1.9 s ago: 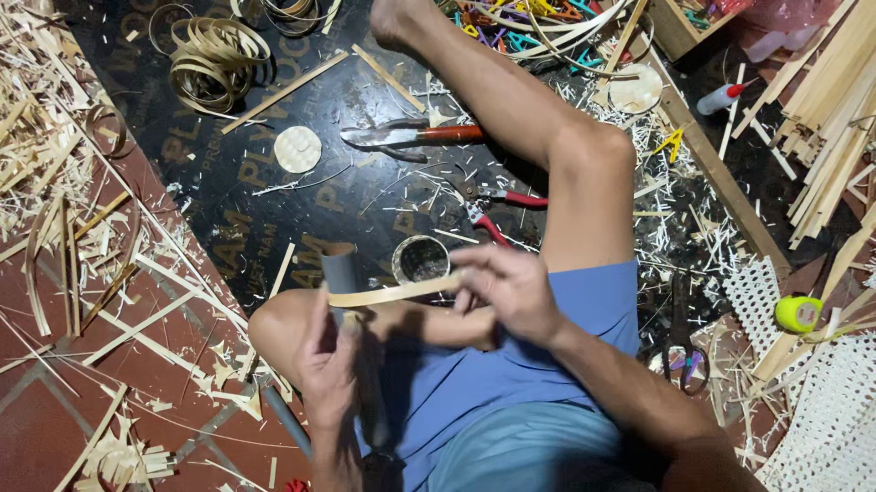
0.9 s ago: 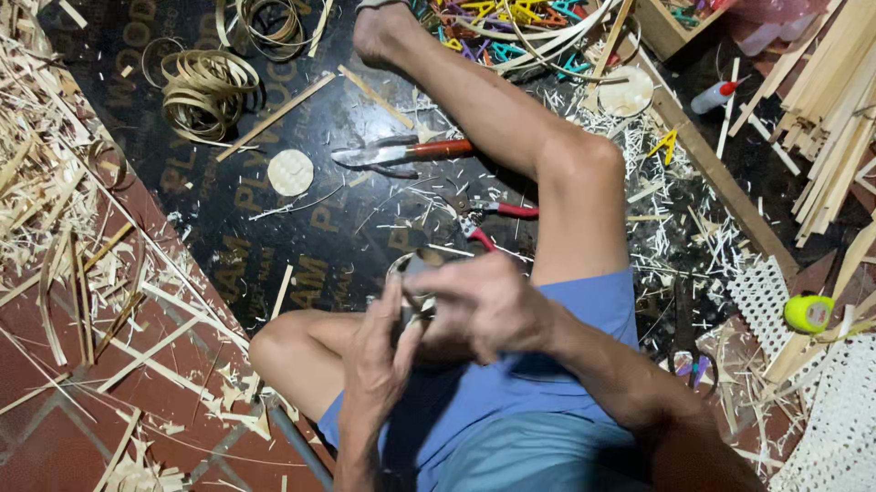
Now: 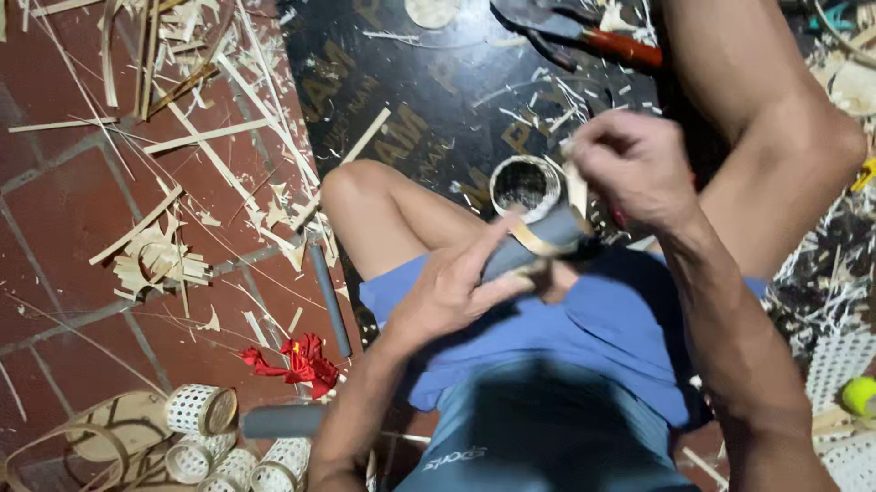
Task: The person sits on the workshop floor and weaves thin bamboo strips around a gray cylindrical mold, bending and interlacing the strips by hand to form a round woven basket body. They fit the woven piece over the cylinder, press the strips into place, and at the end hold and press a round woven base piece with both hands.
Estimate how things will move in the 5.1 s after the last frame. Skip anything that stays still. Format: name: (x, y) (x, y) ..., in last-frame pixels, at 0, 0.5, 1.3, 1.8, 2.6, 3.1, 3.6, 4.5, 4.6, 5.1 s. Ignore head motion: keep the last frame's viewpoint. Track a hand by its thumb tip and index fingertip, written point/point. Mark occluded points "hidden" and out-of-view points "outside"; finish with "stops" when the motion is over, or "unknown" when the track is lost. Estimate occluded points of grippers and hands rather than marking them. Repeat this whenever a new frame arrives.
gray cylindrical pipe mold: (523, 247) (387, 218) (426, 225) (499, 328) (503, 320) (488, 313) (495, 321) (501, 315) stops
curved thin bamboo strip: (554, 235) outside hidden hidden hidden hidden hidden hidden hidden hidden
left hand: (520, 287)/(515, 214) (431, 248)/(389, 204) (417, 195)/(401, 170) (447, 344)/(443, 294) (443, 329)/(438, 288) (432, 322)/(423, 287) (432, 330)/(427, 289) (387, 278)/(390, 255) (386, 278)/(389, 259) (606, 237)/(619, 201)
right hand: (584, 153)/(577, 157) outside outside outside outside (868, 130)/outside outside unknown

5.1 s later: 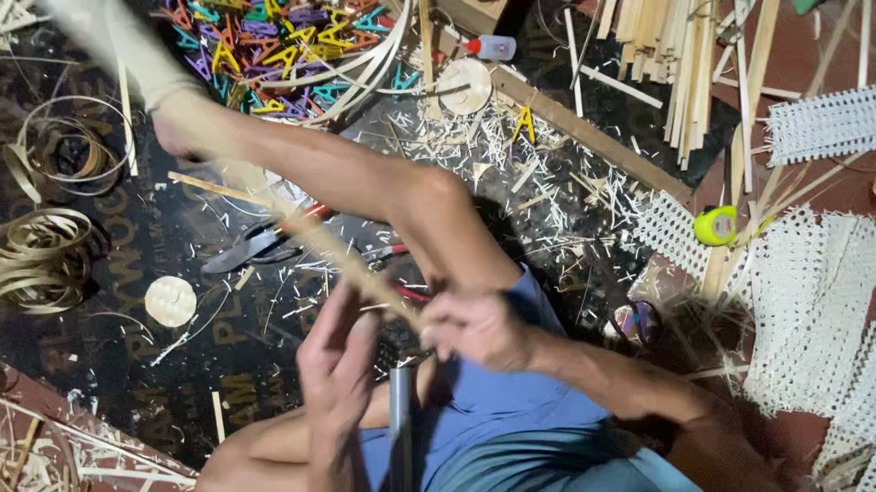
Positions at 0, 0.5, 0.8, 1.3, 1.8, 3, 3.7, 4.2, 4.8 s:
long flat bamboo strip: (267, 198) (120, 314) (122, 328) (116, 324) (171, 220) (182, 271) (95, 319) outside (38, 480)
long flat bamboo strip: hidden hidden hidden outside (491, 97) (177, 266) (96, 316) outside (43, 477)
red-handled pruning shears: (383, 271) (383, 271) (383, 271) (383, 271) (383, 271) (383, 271) (383, 271) (383, 271) (333, 261)
left hand: (358, 326)/(351, 289) (274, 359)/(266, 333) (266, 376)/(263, 351) (268, 381)/(271, 355) (298, 307)/(318, 297) (254, 294)/(233, 278) (105, 327)/(82, 329) (179, 314)/(178, 318) (168, 329)/(178, 313)
right hand: (439, 326)/(435, 323) (622, 5)/(630, 8) (624, 12)/(639, 9) (643, 10)/(646, 13) (488, 242)/(484, 212) (311, 347)/(284, 331) (175, 323)/(183, 326) (186, 347)/(180, 337) (341, 244)/(323, 201)

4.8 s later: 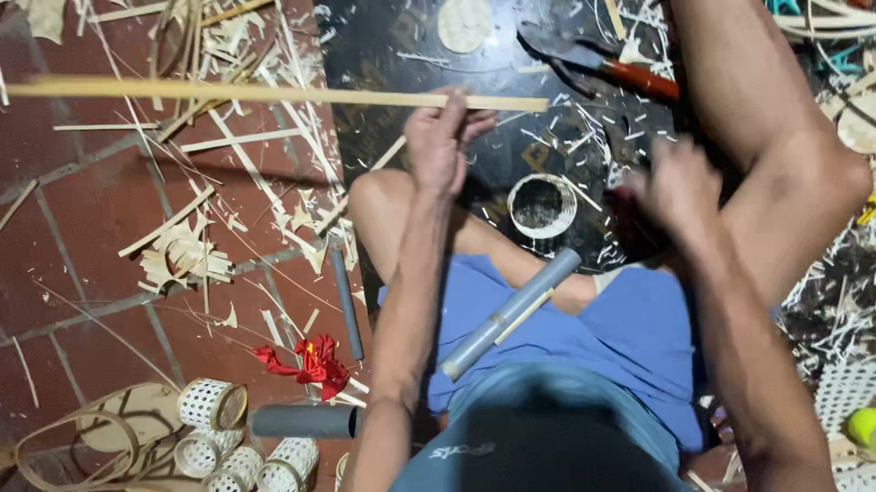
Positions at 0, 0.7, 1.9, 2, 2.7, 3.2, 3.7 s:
long flat bamboo strip: (281, 94) (380, 105) (361, 100) (368, 98) (384, 43) (479, 6) (404, 77)
long flat bamboo strip: (285, 96) (384, 106) (365, 101) (372, 99) (387, 46) (481, 10) (405, 81)
red-handled pruning shears: (632, 189) (630, 140) (637, 136) (637, 135) (632, 146) (639, 189) (639, 189)
left hand: (456, 92)/(467, 87) (523, 62)/(538, 58) (554, 73)/(567, 68) (555, 73)/(568, 68) (552, 95)/(559, 103) (555, 78)/(550, 87) (429, 79)/(421, 62)
right hand: (616, 174)/(646, 129) (608, 178)/(609, 143) (600, 150)/(616, 136) (601, 150)/(616, 136) (606, 154)/(638, 124) (588, 191)/(589, 185) outside

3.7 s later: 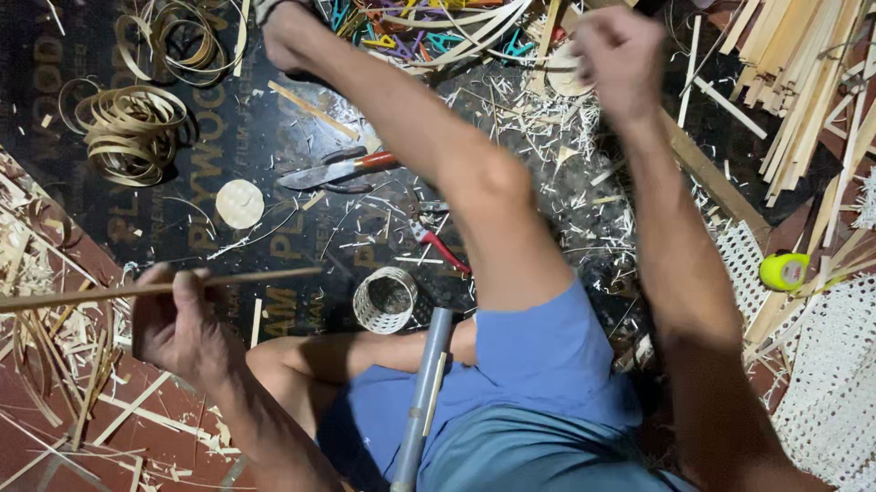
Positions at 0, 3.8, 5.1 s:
long flat bamboo strip: (157, 288) (249, 228) (185, 250)
long flat bamboo strip: (162, 290) (250, 226) (186, 248)
left hand: (181, 274)/(167, 266) (278, 233)/(261, 230) (182, 244)/(181, 234)
right hand: (585, 32)/(574, 26) (405, 142)/(407, 133) (268, 262)/(246, 267)

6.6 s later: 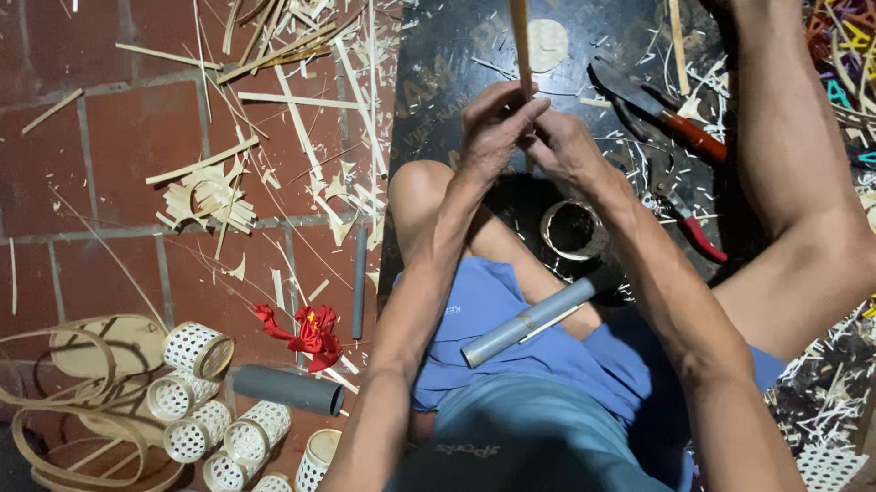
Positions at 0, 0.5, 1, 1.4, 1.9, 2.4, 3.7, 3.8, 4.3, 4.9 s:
long flat bamboo strip: (521, 48) (580, 21) (517, 10) (562, 71) (633, 75) (644, 125) (793, 80) (793, 80) (793, 80) (809, 92)
long flat bamboo strip: (524, 48) (585, 21) (521, 10) (566, 72) (637, 76) (648, 125) (802, 101) (802, 101) (802, 101) (807, 108)
red-handled pruning shears: (677, 212) (677, 212) (677, 212) (677, 212) (654, 214) (676, 185) (672, 211) stops
pair of short bamboo strips: hidden hidden hidden hidden hidden hidden (527, 157) (524, 127) (522, 35) (496, 31)
left hand: (543, 104)/(537, 92) (551, 88)/(548, 72) (526, 59)/(527, 38) (547, 23)/(561, 13) (572, 100)/(586, 88) (595, 137)/(608, 123) (605, 131)/(609, 132) (586, 107)/(591, 103) (467, 39)/(472, 33) (487, 57)/(506, 54)
right hand: (520, 135)/(520, 128) (495, 130)/(491, 117) (476, 133)/(485, 115) (494, 143)/(498, 127) (633, 232)/(679, 193) (634, 205)/(643, 177) (613, 122)/(604, 119) (608, 106)/(597, 105) (656, 5)/outside (763, 103)/(763, 97)

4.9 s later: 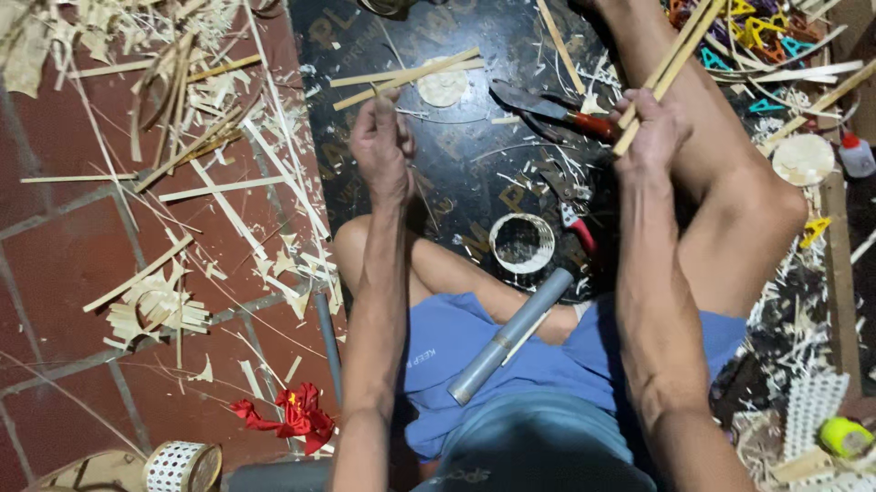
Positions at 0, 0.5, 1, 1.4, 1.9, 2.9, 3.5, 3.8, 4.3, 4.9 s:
long flat bamboo strip: (667, 61) (453, 71) (401, 24) (448, 45) (493, 25) (412, 66) (372, 86) (269, 94) hidden hidden
long flat bamboo strip: (671, 75) (457, 70) (406, 23) (452, 44) (497, 24) (416, 65) (376, 84) (271, 93) hidden hidden
red-handled pruning shears: (579, 225) (579, 225) (579, 225) (579, 225) (579, 225) (557, 213) (492, 139) (214, 180) (127, 193) (557, 178)
pair of short bamboo strips: hidden hidden hidden hidden hidden hidden hidden hidden (168, 239) (389, 96)
left hand: (382, 98)/(400, 90) (458, 29)/(473, 22) (428, 34)/(409, 5) (476, 78)/(458, 53) (494, 95)/(483, 83) (453, 53)/(437, 20) (397, 86)/(386, 68) (293, 108)/(278, 92) (185, 127)/(183, 117) (461, 49)/(461, 36)
right hand: (640, 76)/(640, 70) (480, 149)/(479, 124) (455, 140)/(455, 129) (443, 120)/(453, 114) (425, 121)/(428, 106) (558, 227)/(577, 176) (526, 149)/(539, 134) (365, 150)/(370, 128) (271, 157)/(287, 144) (579, 201)/(596, 155)

